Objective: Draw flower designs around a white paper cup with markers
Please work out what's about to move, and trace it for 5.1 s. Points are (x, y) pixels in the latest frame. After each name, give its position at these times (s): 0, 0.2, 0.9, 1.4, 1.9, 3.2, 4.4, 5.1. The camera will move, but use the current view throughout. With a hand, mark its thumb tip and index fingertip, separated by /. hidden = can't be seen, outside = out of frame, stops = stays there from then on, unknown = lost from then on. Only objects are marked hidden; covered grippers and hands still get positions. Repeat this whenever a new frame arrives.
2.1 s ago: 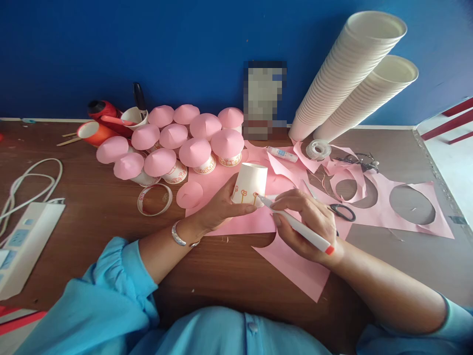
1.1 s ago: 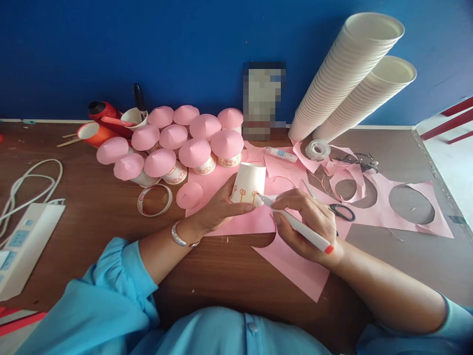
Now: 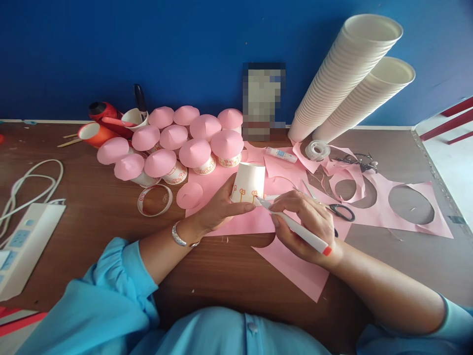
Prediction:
left hand: (257, 206)/(257, 177) (257, 206)/(257, 177) (247, 195)/(257, 178) (260, 202)/(262, 180) (259, 204)/(260, 179) stops

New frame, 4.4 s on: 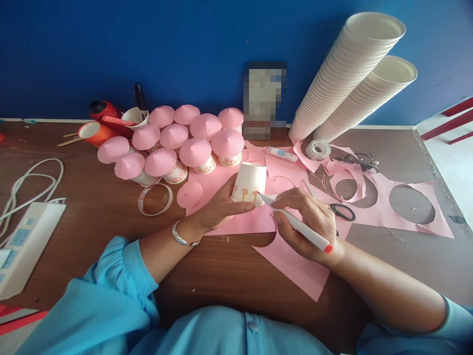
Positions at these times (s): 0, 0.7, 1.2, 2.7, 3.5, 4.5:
white paper cup with flower drawings: (250, 183) (249, 183) (249, 183) (247, 173) (247, 178) (248, 179)
left hand: (257, 205)/(258, 180) (257, 204)/(260, 180) (258, 205)/(258, 180) (245, 188)/(255, 168) (253, 198)/(259, 179) (258, 200)/(259, 179)

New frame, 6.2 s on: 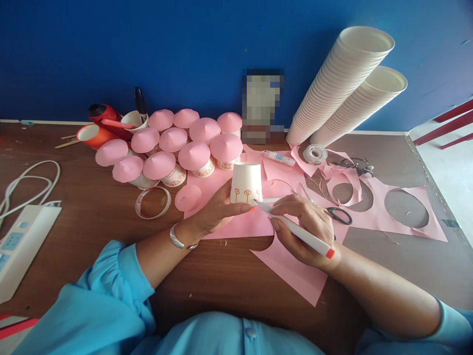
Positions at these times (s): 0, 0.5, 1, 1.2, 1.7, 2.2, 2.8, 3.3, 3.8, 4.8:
white marker with red end: (294, 229) (296, 229) (302, 230) (303, 231) (303, 232) (300, 231) (297, 230) (300, 233) (308, 234) (303, 230)
left hand: (255, 206)/(256, 187) (255, 206)/(256, 188) (247, 199)/(256, 181) (248, 199)/(256, 183) (251, 207)/(257, 187) (256, 208)/(256, 193) (255, 209)/(258, 192) (254, 211)/(257, 191) (252, 204)/(259, 186) (250, 205)/(258, 190)

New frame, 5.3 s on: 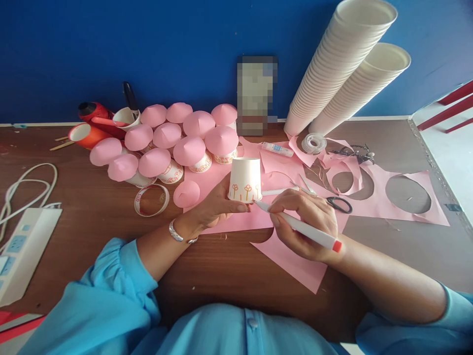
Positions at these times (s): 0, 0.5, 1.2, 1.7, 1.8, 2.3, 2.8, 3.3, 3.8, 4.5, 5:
white paper cup with flower drawings: (245, 179) (247, 174) (249, 176) (250, 177) (250, 177) (247, 180) (248, 170) (248, 178) stops
white marker with red end: (299, 226) (309, 223) (306, 221) (305, 221) (306, 223) (299, 226) (311, 222) (300, 224) (299, 224) (298, 225) (308, 224)
left hand: (251, 211)/(252, 187) (245, 192)/(254, 178) (245, 194)/(256, 182) (247, 195)/(257, 182) (247, 194)/(256, 183) (252, 207)/(257, 173) (240, 186)/(254, 175) (250, 202)/(255, 186) (251, 200)/(257, 186) (252, 201)/(257, 187) (245, 195)/(253, 182)

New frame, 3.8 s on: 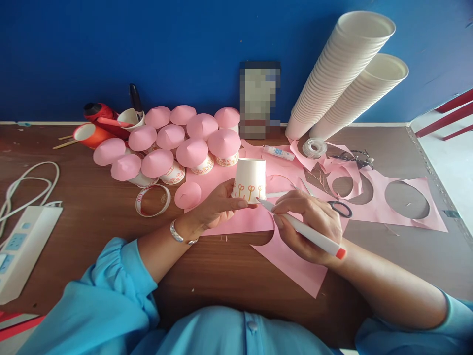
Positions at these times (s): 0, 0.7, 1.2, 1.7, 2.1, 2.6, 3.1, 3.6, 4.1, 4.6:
white marker with red end: (301, 227) (299, 228) (310, 227) (309, 226) (306, 225) (311, 220) (294, 191) (296, 183) (309, 205) (301, 228)
left hand: (253, 202)/(258, 188) (253, 203)/(258, 190) (247, 197)/(255, 184) (243, 198)/(254, 185) (242, 198)/(255, 184) (241, 197)/(254, 183) (234, 200)/(259, 187) (244, 205)/(253, 165) (252, 204)/(254, 172) (252, 203)/(255, 171)
right hand: (279, 213)/(273, 218) (277, 212)/(274, 220) (285, 212)/(280, 219) (285, 211)/(281, 217) (283, 210)/(278, 216) (286, 208)/(282, 217) (257, 220)/(276, 170) (270, 200)/(277, 168) (282, 206)/(290, 174) (279, 214)/(275, 217)

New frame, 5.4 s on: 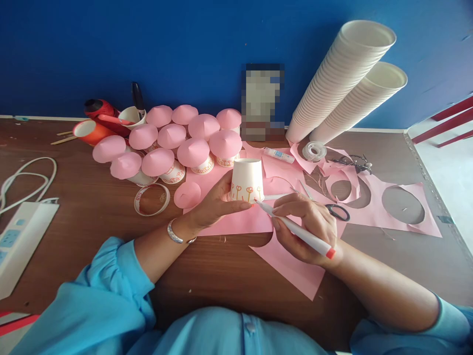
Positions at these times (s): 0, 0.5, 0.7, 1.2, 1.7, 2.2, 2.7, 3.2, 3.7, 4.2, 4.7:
white paper cup with flower drawings: (247, 180) (244, 178) (242, 176) (242, 180) (243, 181) (243, 181) (249, 192) (251, 190) (243, 177) (244, 180) (245, 180)
white marker with red end: (296, 229) (305, 226) (304, 225) (301, 226) (297, 224) (319, 229) (291, 193) (283, 193) (308, 227) (297, 230) (295, 229)
left hand: (254, 206)/(255, 176) (248, 200)/(255, 172) (245, 196)/(254, 175) (242, 200)/(253, 178) (242, 202)/(254, 179) (243, 200)/(255, 181) (241, 213)/(266, 187) (264, 217)/(267, 176) (243, 200)/(252, 175) (249, 202)/(255, 180) (251, 203)/(258, 183)
right hand: (276, 216)/(272, 217) (283, 213)/(280, 215) (282, 212)/(278, 213) (281, 214)/(277, 215) (278, 213)/(274, 214) (288, 213)/(281, 208) (257, 211)/(269, 175) (260, 207)/(265, 174) (282, 218)/(273, 205) (275, 216)/(272, 219) (274, 216)/(274, 218)

